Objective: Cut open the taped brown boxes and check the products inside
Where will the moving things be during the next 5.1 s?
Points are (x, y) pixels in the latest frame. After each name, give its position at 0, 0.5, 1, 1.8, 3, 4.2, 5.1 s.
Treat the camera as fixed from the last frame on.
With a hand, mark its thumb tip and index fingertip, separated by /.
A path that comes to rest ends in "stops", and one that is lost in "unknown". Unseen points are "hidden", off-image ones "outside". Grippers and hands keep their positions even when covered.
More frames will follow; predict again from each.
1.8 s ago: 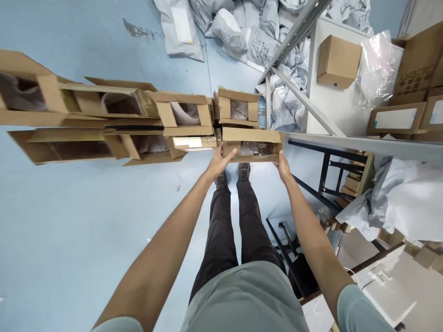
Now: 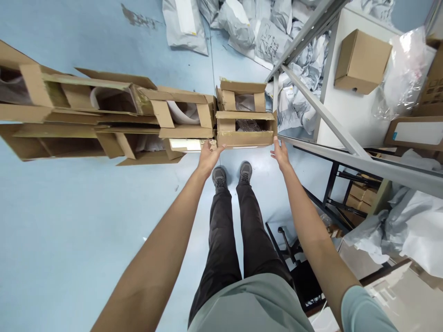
left hand: (226, 145)/(212, 138) (230, 215)/(224, 203) outside outside outside outside outside
right hand: (276, 135)/(280, 138) (262, 193)/(267, 179) outside outside outside outside outside

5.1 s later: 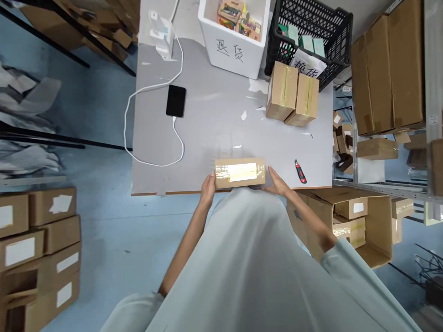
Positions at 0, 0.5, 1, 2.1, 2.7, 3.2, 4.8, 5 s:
taped brown box with white labels: (239, 172) (253, 166) (253, 163) (253, 164) (255, 158) (255, 159) (252, 166) (252, 164)
left hand: (214, 170)/(219, 173) (234, 157)/(232, 158) (240, 174)/(232, 170) (231, 175)/(226, 168) (241, 173)/(236, 164) (234, 166)/(232, 163) (234, 179)/(232, 169) (234, 179)/(232, 169)
right hand: (260, 188)/(266, 165) (272, 160)/(269, 163) (270, 177)/(272, 169) (277, 172)/(276, 167) (271, 172)/(270, 171) (275, 164)/(271, 168) unknown

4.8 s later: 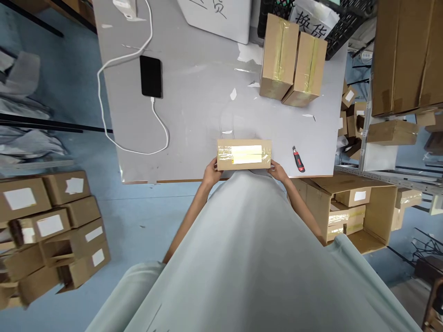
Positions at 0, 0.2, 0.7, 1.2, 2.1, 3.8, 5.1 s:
taped brown box with white labels: (244, 154) (243, 152) (244, 145) (244, 146) (241, 147) (255, 135) (240, 145)
left hand: (224, 168)/(222, 157) (223, 168)/(222, 158) (223, 161)/(221, 151) (227, 159)/(223, 155) (219, 151)/(216, 142) (225, 139)/(223, 135) (211, 150)/(212, 146)

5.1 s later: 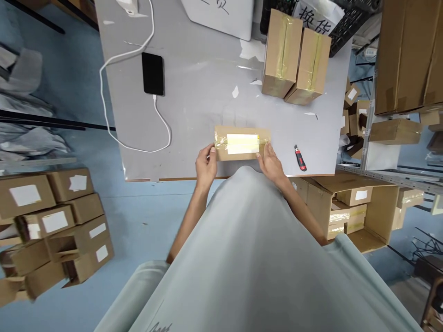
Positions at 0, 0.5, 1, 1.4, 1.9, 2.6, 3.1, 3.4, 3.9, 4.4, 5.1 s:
taped brown box with white labels: (242, 143) (255, 148) (241, 149) (244, 148) (262, 150) (248, 151) (247, 151) (247, 151) (247, 151) (247, 151) (250, 149)
brown box with yellow tape: (282, 53) (282, 53) (282, 53) (282, 53) (282, 53) (282, 53) (282, 53) (283, 57) (298, 69) (302, 62) (302, 62)
brown box with yellow tape: (310, 66) (310, 66) (310, 66) (310, 66) (310, 66) (310, 66) (310, 66) (312, 70) (321, 71) (330, 72) (330, 72)
red and black utility knife: (300, 158) (300, 158) (300, 158) (300, 158) (300, 158) (300, 158) (300, 158) (300, 158) (300, 158) (303, 153) (293, 150)
left hand: (213, 147)/(215, 143) (231, 141)/(233, 145) (225, 143)/(222, 141) (214, 141)/(221, 143) (233, 144)/(236, 148) (223, 152)/(223, 151) (249, 104)/(236, 96) (272, 73)/(255, 65) (285, 85)/(279, 76) (273, 120)/(263, 103) (234, 158)/(223, 133)
right hand: (255, 153)/(262, 142) (278, 147)/(277, 139) (262, 151)/(261, 140) (253, 159)/(256, 140) (291, 157)/(292, 146) (273, 155)/(268, 150) (297, 115)/(312, 121) (304, 90)/(314, 101) unknown

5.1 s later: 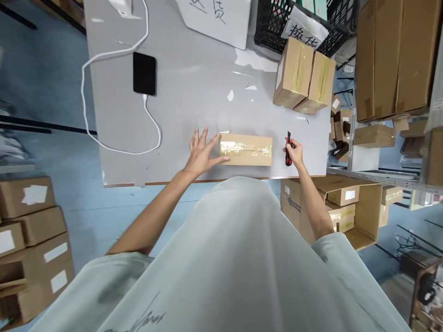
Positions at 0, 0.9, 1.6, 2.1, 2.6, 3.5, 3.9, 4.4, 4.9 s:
taped brown box with white labels: (246, 150) (247, 147) (247, 146) (245, 147) (233, 149) (258, 151) (261, 152) (262, 149) (262, 148)
red and black utility knife: (289, 149) (231, 152) (238, 148) (281, 149) (290, 164) (287, 152) (283, 158) (247, 161) (245, 159)
left hand: (231, 158)/(218, 134) (234, 160)/(229, 133) (234, 159)/(228, 133) (233, 155)/(224, 133) (221, 153)/(206, 133) (240, 148)/(239, 141) (244, 145)/(243, 143) stops
right hand: (286, 142)/(283, 139) (228, 149)/(236, 149) (229, 147)/(232, 146) (263, 149)/(265, 151) (277, 157)/(281, 162) (276, 146)/(279, 155) (282, 155)/(282, 153) (249, 162)/(246, 157) (247, 161)/(247, 159)

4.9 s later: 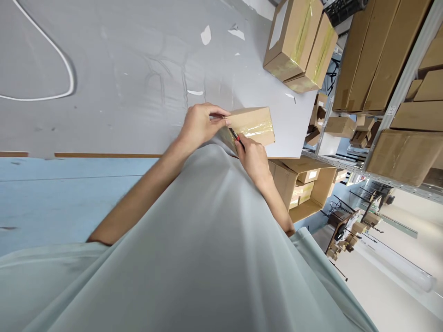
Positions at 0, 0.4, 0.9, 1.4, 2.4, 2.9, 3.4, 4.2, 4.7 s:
red and black utility knife: (238, 140) (235, 139) (235, 144) (231, 151) (272, 139) (272, 130) (274, 132) (275, 146) (277, 143)
left hand: (233, 121)/(232, 118) (232, 122)/(231, 119) (233, 123)/(231, 118) (231, 126)/(230, 122) (263, 139)/(265, 127) (264, 137)/(263, 127) (269, 146)/(271, 130) (271, 152)/(274, 135) (272, 154)/(275, 137)
right hand: (235, 141)/(233, 137) (234, 141)/(232, 139) (236, 148)/(232, 147) (237, 157)/(231, 158) (275, 142)/(270, 134) (273, 136)/(270, 127) (273, 140)/(271, 135) (275, 147)/(274, 144) (277, 151)/(274, 149)

